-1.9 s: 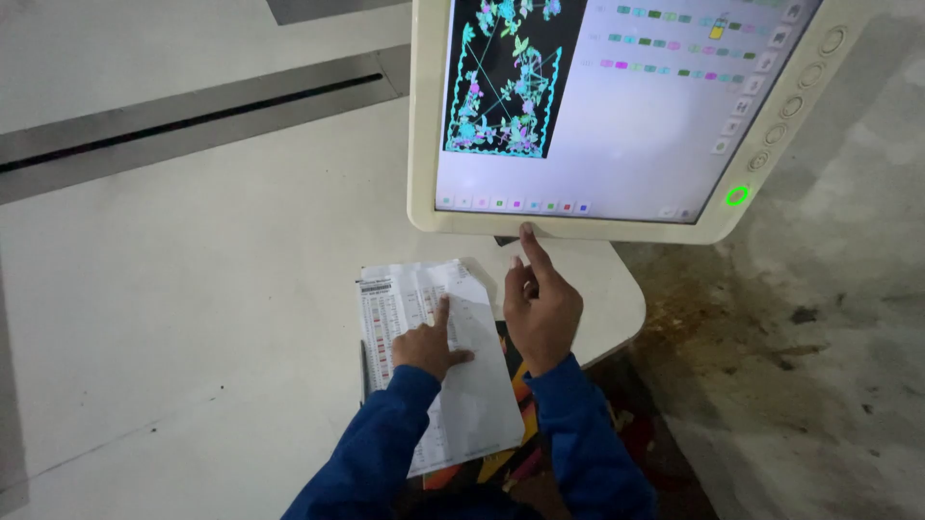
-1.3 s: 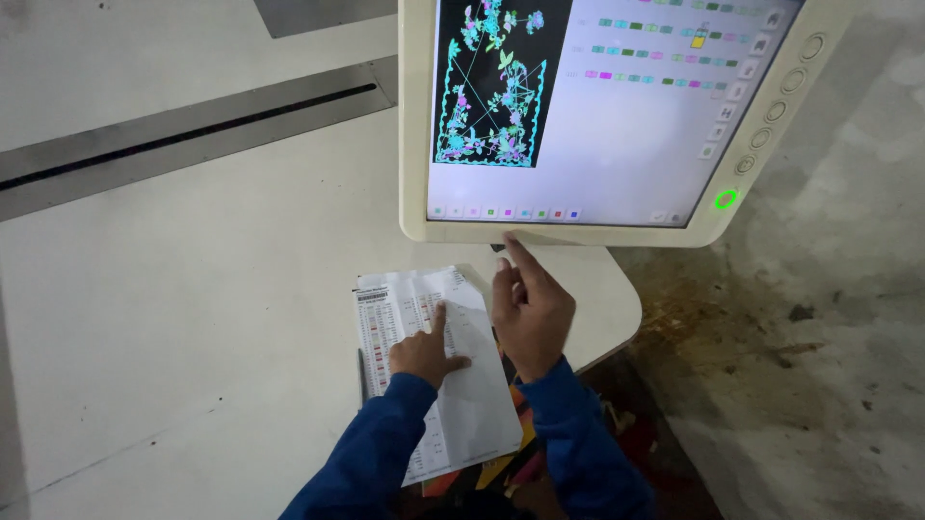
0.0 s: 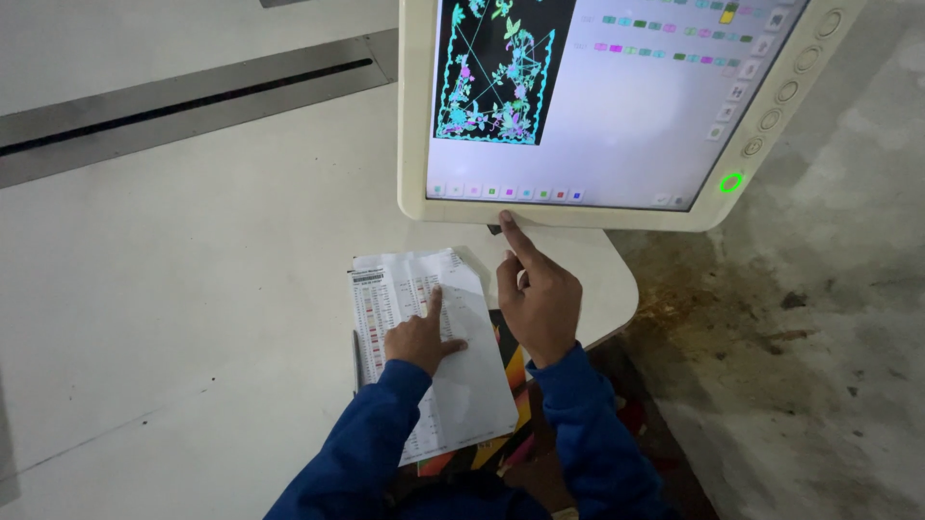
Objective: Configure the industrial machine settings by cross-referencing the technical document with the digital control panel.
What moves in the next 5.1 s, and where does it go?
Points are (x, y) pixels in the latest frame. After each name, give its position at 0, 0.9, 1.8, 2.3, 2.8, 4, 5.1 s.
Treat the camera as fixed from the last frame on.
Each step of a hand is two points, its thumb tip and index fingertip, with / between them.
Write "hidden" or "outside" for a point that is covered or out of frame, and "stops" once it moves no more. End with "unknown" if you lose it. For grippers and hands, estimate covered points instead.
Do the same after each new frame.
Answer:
right hand: (514, 257)/(506, 220) (534, 239)/(539, 205) (517, 261)/(523, 221) (515, 262)/(523, 221) (505, 250)/(508, 216) (506, 258)/(504, 217) (501, 247)/(501, 211)

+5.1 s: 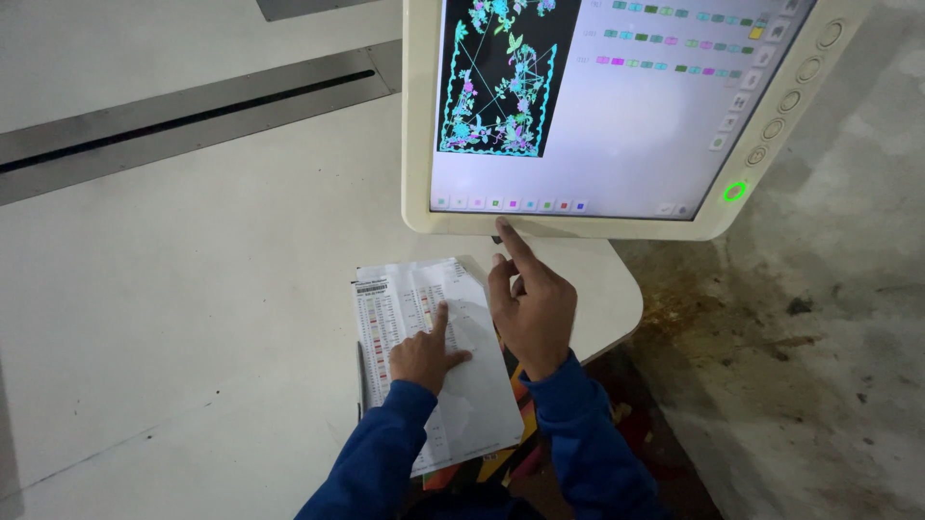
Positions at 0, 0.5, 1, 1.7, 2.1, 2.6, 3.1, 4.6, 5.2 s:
right hand: (504, 261)/(502, 225) (532, 253)/(538, 222) (485, 244)/(484, 211) (519, 260)/(515, 226) (520, 259)/(516, 228) (518, 259)/(514, 228) (512, 259)/(509, 226) (537, 241)/(536, 216) (531, 249)/(530, 225)

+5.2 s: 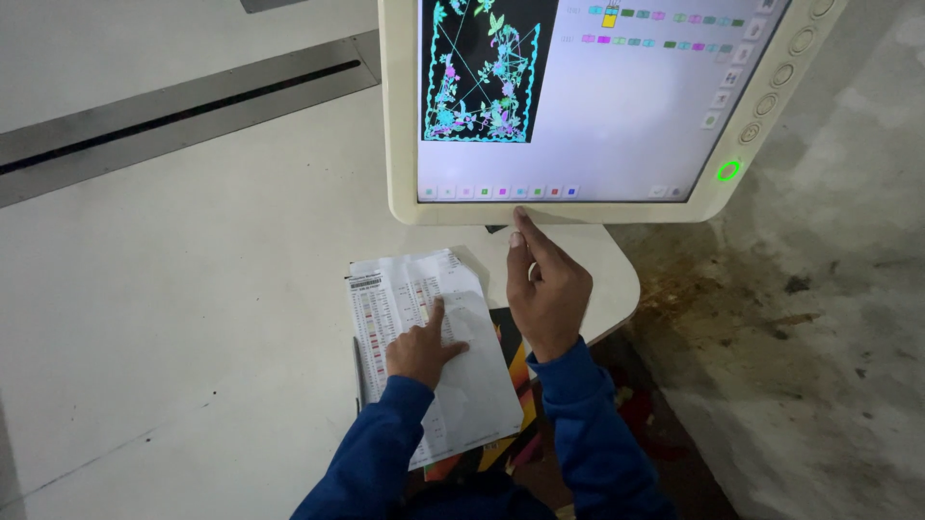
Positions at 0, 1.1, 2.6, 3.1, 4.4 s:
right hand: (520, 237)/(518, 213) (482, 248)/(478, 214) (506, 249)/(501, 215) (502, 252)/(502, 213) (529, 229)/(525, 202)

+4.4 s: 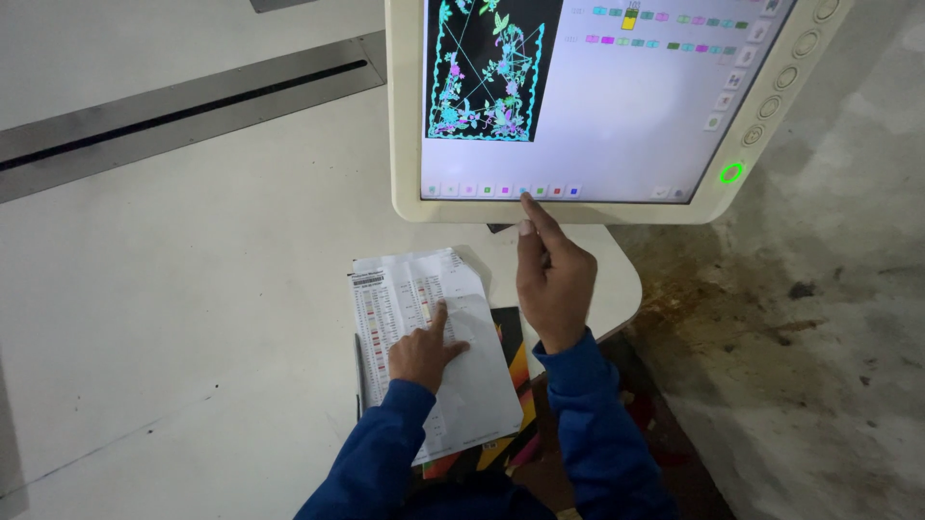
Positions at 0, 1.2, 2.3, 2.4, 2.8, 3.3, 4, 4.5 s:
right hand: (531, 231)/(527, 204) (523, 242)/(522, 215) (503, 236)/(492, 204) (505, 236)/(493, 202) (514, 244)/(500, 212) (519, 247)/(509, 217) stops

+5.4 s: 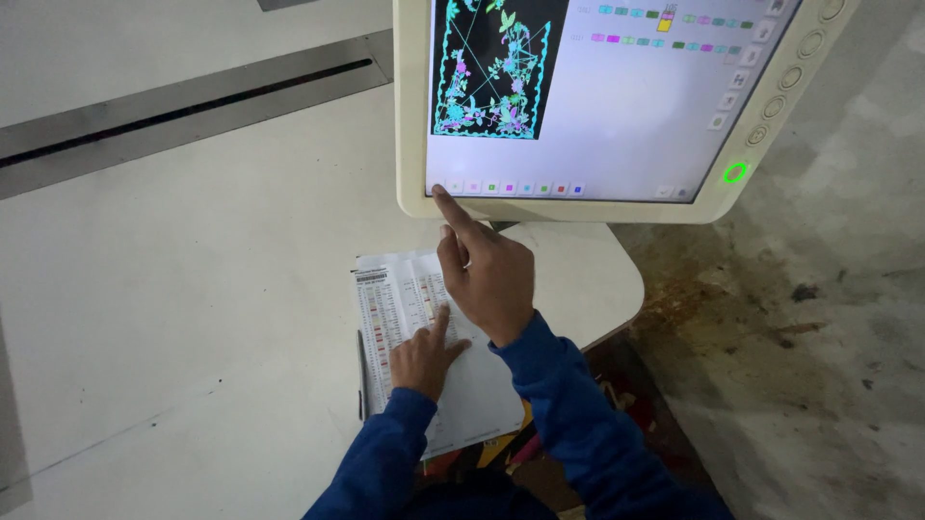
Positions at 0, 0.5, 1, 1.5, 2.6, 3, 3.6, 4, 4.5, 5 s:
right hand: (448, 231)/(439, 192) (514, 245)/(504, 213) (517, 249)/(507, 218) stops

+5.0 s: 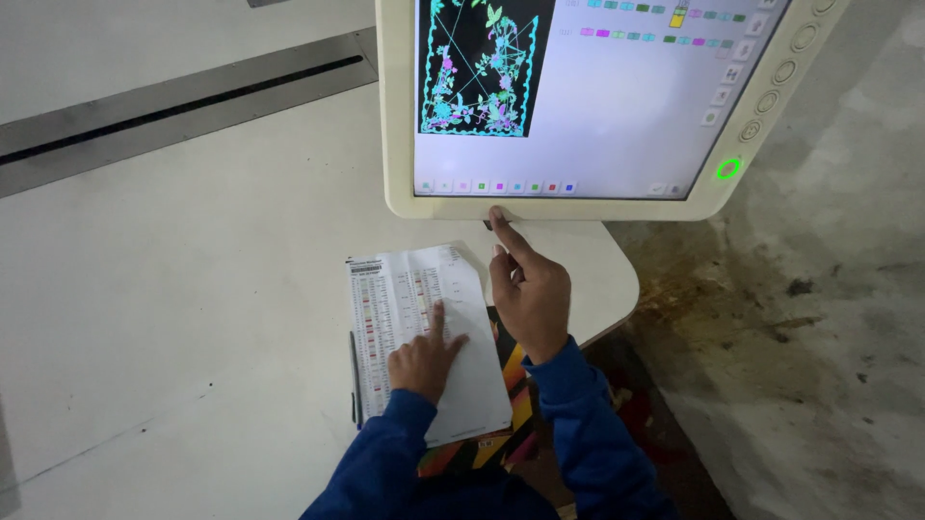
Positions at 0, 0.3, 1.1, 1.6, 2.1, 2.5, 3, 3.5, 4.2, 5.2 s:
right hand: (505, 252)/(495, 220) (503, 252)/(497, 218) (500, 253)/(490, 216) (500, 253)/(489, 218) (498, 256)/(492, 220) (490, 255)/(480, 222) (457, 235)/(450, 197) (447, 236)/(431, 198) (477, 247)/(464, 214) (495, 259)/(477, 225)

